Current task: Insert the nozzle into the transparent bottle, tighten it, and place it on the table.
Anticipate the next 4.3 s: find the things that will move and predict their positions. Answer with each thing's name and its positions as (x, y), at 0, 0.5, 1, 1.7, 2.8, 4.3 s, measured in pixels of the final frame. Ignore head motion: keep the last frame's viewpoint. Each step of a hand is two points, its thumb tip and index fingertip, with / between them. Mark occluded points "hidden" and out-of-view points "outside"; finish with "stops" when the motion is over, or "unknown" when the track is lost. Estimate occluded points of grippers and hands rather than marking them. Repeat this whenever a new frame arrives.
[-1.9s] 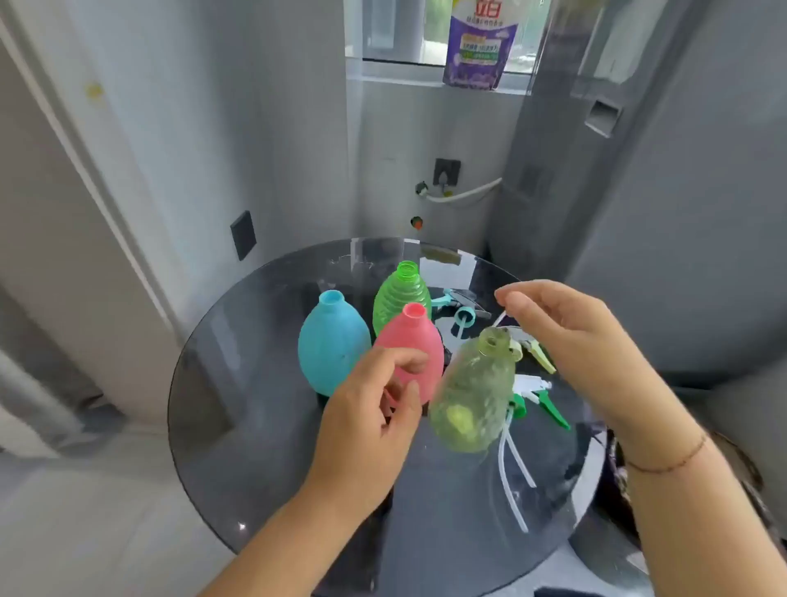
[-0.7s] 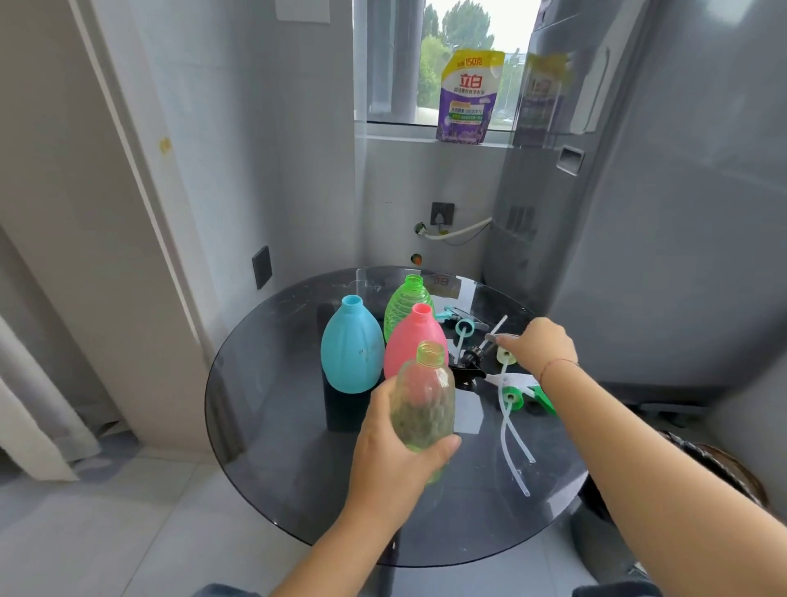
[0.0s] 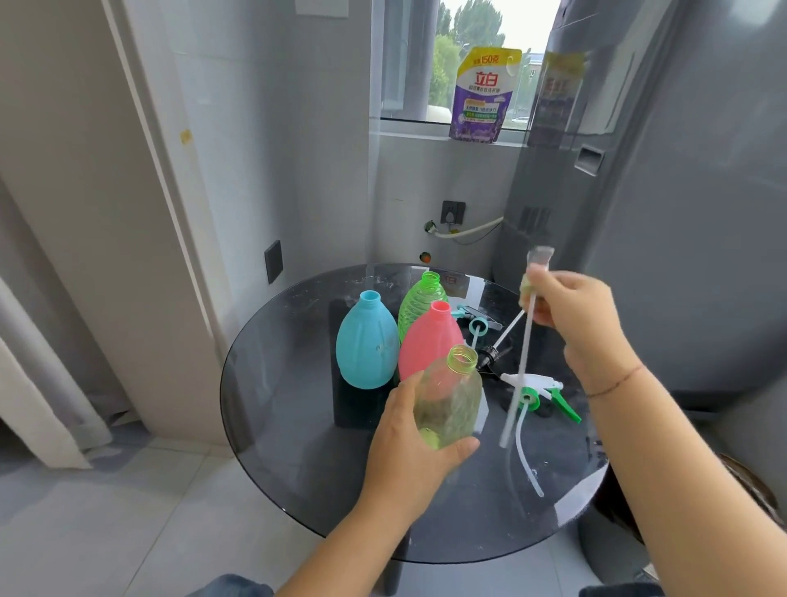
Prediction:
transparent yellowish bottle: (448, 401) (446, 404) (445, 402) (445, 417) (465, 448) (470, 417)
gray and pale yellow spray nozzle: (536, 271) (611, 124) (612, 117) (462, 289) (486, 304) (497, 300)
left hand: (479, 440)/(435, 365) (475, 446)/(434, 372) (471, 440)/(428, 367) (478, 453)/(450, 371) (494, 453)/(490, 402) (518, 472)/(458, 402)
right hand: (529, 269)/(519, 294) (607, 132)/(579, 158) (612, 118)/(578, 146) (472, 319)/(443, 311) (483, 324)/(467, 333) (466, 321)/(479, 335)

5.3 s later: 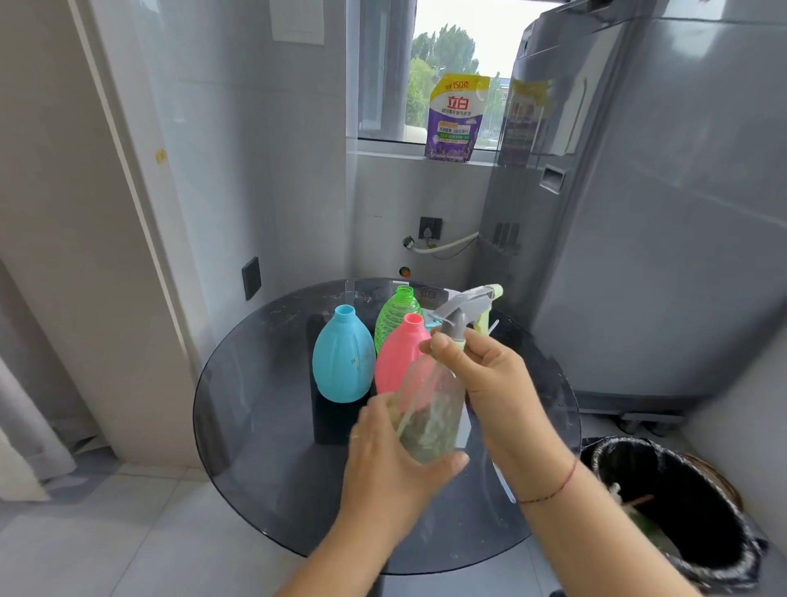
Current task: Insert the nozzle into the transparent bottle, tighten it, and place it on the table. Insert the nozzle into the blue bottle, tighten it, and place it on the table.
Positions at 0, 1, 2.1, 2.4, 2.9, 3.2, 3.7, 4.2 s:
transparent yellowish bottle: (429, 410) (450, 437) (251, 343) (253, 313) (267, 305) (272, 314) stops
gray and pale yellow spray nozzle: (465, 310) (458, 304) (232, 244) (233, 243) (263, 237) stops
left hand: (476, 456)/(420, 396) (498, 483)/(449, 398) (270, 375)/(244, 323) (259, 348)/(250, 310) (269, 310)/(271, 291) (251, 356)/(204, 314) (367, 400)/(353, 351) (383, 371)/(304, 324)
right hand: (427, 331)/(432, 357) (451, 323)/(427, 347) (243, 373)/(280, 332) (237, 334)/(280, 305) (255, 329)/(296, 306) (245, 342)/(267, 324) (414, 386)/(404, 377) (471, 382)/(474, 376)

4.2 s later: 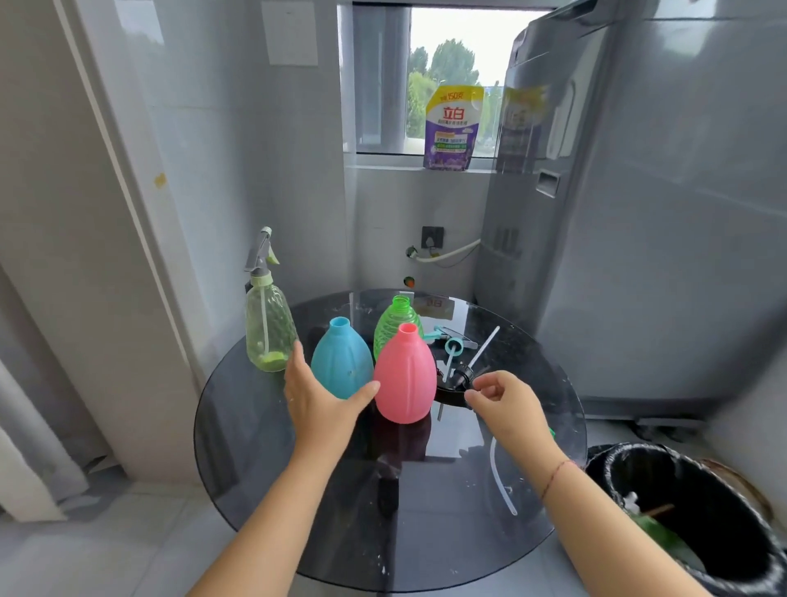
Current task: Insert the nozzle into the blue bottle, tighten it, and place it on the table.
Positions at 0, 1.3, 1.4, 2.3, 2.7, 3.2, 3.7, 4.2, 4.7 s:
blue bottle: (342, 362) (328, 381) (325, 376) (332, 373) (349, 379) (413, 449) (413, 435) (421, 449) (423, 473)
gray and blue spray nozzle: (451, 340) (451, 340) (451, 340) (442, 317) (486, 289) (529, 249) (453, 311) (434, 333) (429, 331)
left hand: (378, 382)/(300, 337) (357, 400)/(311, 353) (355, 395)/(307, 351) (359, 398)/(312, 348) (381, 414)/(334, 352) (438, 500)/(401, 408) (441, 483)/(403, 398) (432, 481)/(425, 412) (422, 483)/(449, 433)
right hand: (468, 390)/(471, 384) (496, 354)/(487, 351) (478, 337)/(472, 344) (455, 323)/(466, 329) (485, 300)/(487, 311) (517, 264)/(500, 257) (454, 314)/(432, 307) (432, 343)/(409, 343) (435, 358)/(402, 364)

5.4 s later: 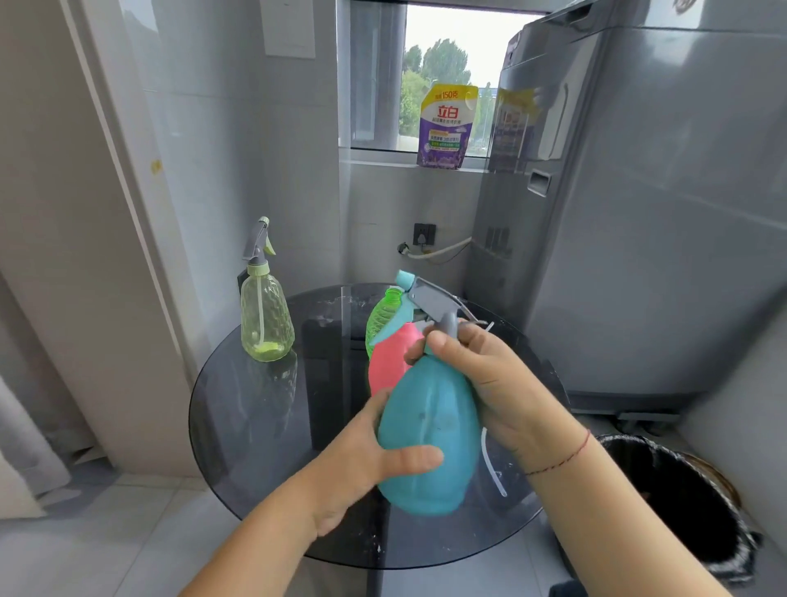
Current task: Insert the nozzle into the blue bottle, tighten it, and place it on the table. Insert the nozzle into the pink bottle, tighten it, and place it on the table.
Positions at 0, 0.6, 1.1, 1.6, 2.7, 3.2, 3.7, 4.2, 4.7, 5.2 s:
blue bottle: (429, 433) (434, 432) (414, 414) (342, 393) (328, 318) stops
pink bottle: (390, 363) (390, 363) (390, 363) (390, 363) (390, 363) (390, 363) (399, 361) (408, 360) (390, 374) (395, 376)
gray and blue spray nozzle: (432, 304) (438, 305) (420, 309) (332, 285) (331, 261) stops
black spray nozzle: (453, 376) (453, 376) (453, 376) (453, 376) (453, 376) (453, 376) (453, 376) (453, 376) (444, 372) (497, 295)
left hand: (445, 459)/(438, 393) (456, 473)/(434, 398) (445, 465)/(403, 369) (357, 430)/(351, 349) (324, 361)/(304, 327) (313, 341)/(316, 334) (421, 388)/(361, 328) (436, 382)/(384, 335) (417, 403)/(377, 346) (425, 407)/(381, 343)
right hand: (422, 337)/(417, 342) (427, 323)/(414, 354) (411, 340)/(397, 345) (334, 418)/(349, 353) (310, 334)/(352, 309) (313, 349)/(342, 324) (496, 354)/(481, 350) (503, 373)/(490, 372) (469, 365)/(441, 359) (491, 308)/(489, 296)

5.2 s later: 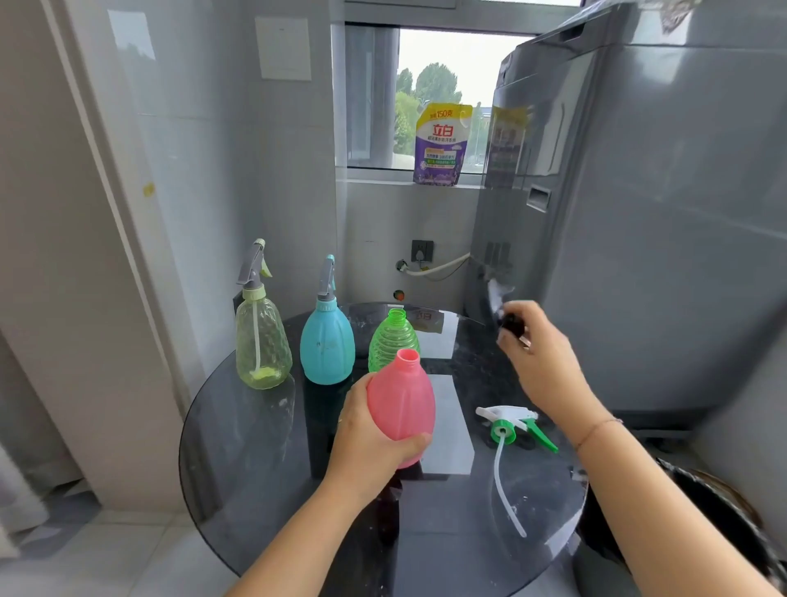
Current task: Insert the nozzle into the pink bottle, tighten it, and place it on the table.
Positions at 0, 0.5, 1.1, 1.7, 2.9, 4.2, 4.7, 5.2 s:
pink bottle: (401, 405) (425, 426) (438, 449) (436, 473) (439, 428) (423, 428) (428, 452) (438, 430)
black spray nozzle: (505, 315) (547, 249) (454, 328) (453, 342) (458, 331) (459, 330) (444, 341) (467, 328)
left hand: (432, 437)/(384, 368) (452, 470)/(410, 387) (454, 485)/(449, 398) (425, 441)/(461, 438) (474, 444)/(422, 368) (454, 456)/(422, 391) (433, 465)/(450, 430) (457, 447)/(436, 395)
right hand: (499, 329)/(496, 316) (541, 268)/(526, 271) (459, 349)/(423, 350) (461, 355)/(426, 363) (454, 343)/(432, 347) (443, 353)/(429, 351) (434, 366)/(415, 359) (450, 346)/(438, 346)

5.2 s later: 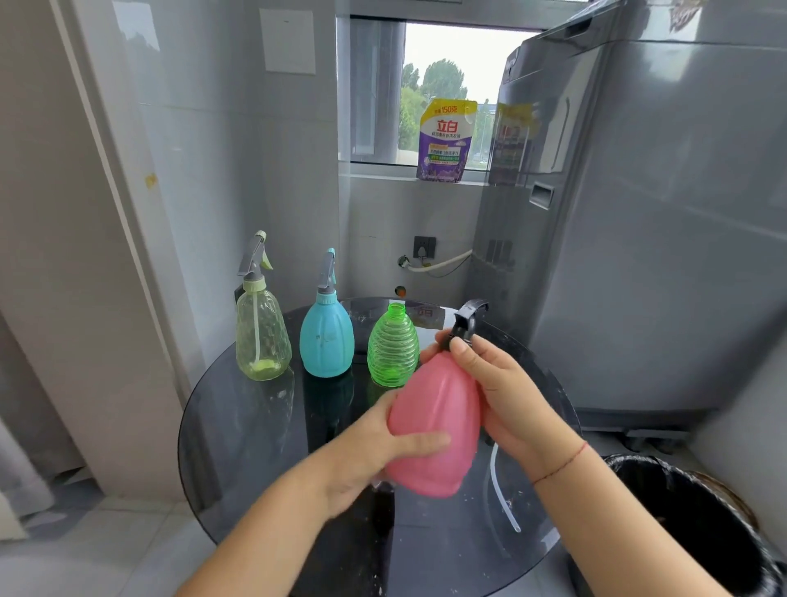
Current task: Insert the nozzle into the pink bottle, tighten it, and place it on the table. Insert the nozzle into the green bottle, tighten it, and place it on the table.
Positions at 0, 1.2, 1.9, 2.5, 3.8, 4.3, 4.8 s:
pink bottle: (434, 423) (426, 420) (411, 408) (344, 385) (390, 335) stops
green ribbed bottle: (393, 346) (393, 346) (393, 346) (391, 344) (452, 349) (437, 378) (404, 409)
black spray nozzle: (465, 322) (444, 327) (428, 325) (350, 311) (391, 277) stops
left hand: (452, 440)/(433, 389) (465, 446)/(407, 387) (452, 434)/(389, 376) (378, 402)/(319, 364) (416, 347)/(354, 335) (454, 438)/(394, 363) (435, 455)/(399, 406)
right hand: (447, 341)/(436, 340) (426, 345)/(413, 357) (428, 340)/(404, 348) (375, 337)/(413, 304) (432, 352)/(456, 324) (415, 384)/(441, 345) (430, 376)/(427, 381)

